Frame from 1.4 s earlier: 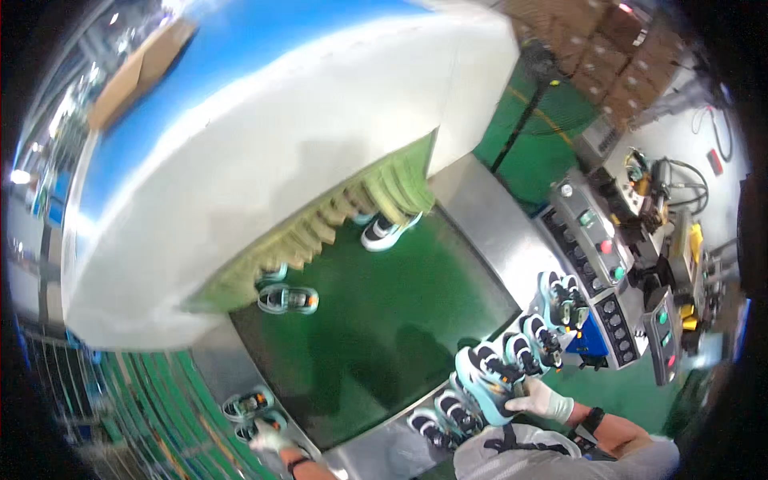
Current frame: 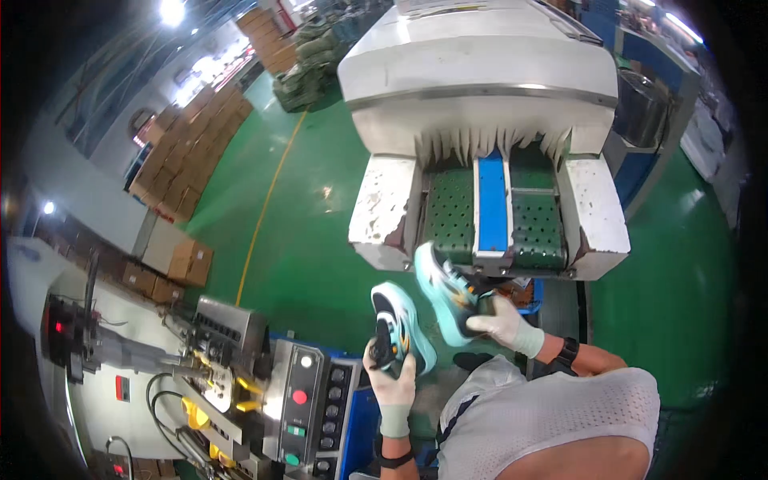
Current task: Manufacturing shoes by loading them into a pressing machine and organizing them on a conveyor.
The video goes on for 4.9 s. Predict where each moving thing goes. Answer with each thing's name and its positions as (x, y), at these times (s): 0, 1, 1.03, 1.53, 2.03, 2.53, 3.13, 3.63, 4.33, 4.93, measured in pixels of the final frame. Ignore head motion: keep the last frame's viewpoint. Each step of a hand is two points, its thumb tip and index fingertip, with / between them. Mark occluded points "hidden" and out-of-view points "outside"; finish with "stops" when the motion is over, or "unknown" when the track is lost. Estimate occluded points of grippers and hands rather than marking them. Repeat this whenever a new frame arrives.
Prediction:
black and turquoise sneaker: (397, 329) (457, 211) (457, 211) (457, 211) hidden hidden hidden hidden hidden hidden
black and turquoise sneaker: (452, 294) (509, 237) (509, 237) hidden hidden hidden hidden hidden hidden hidden
left hand: (409, 356)/(377, 340) (378, 409)/(364, 401) (380, 427)/(367, 420) (548, 450)/(540, 447) outside outside outside outside outside outside
right hand: (471, 323)/(464, 305) (440, 343)/(420, 336) (440, 355)/(419, 351) (421, 410)/(409, 408) (397, 433)/(390, 432) outside (531, 461)/(533, 454) (506, 469)/(510, 466) outside outside

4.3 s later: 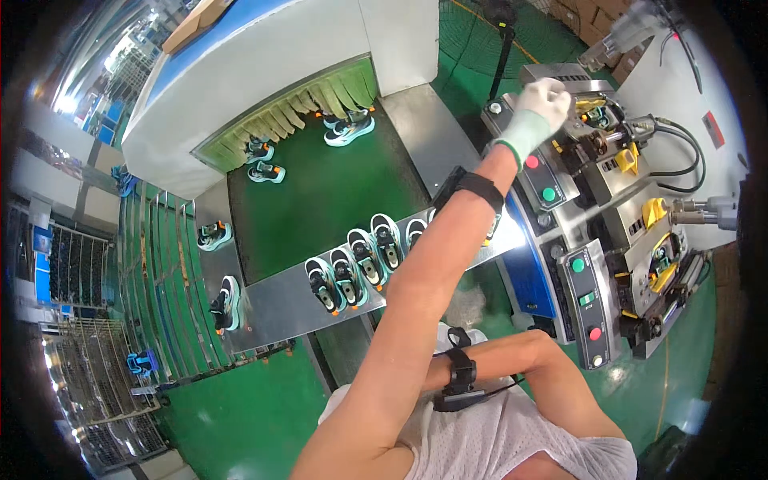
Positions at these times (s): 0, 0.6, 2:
left hand: (565, 94)/(562, 89) (402, 333)/(413, 327) (348, 396)/(357, 392)
right hand: (403, 418)/(397, 416) (371, 387)/(361, 384) (345, 387)/(338, 384)

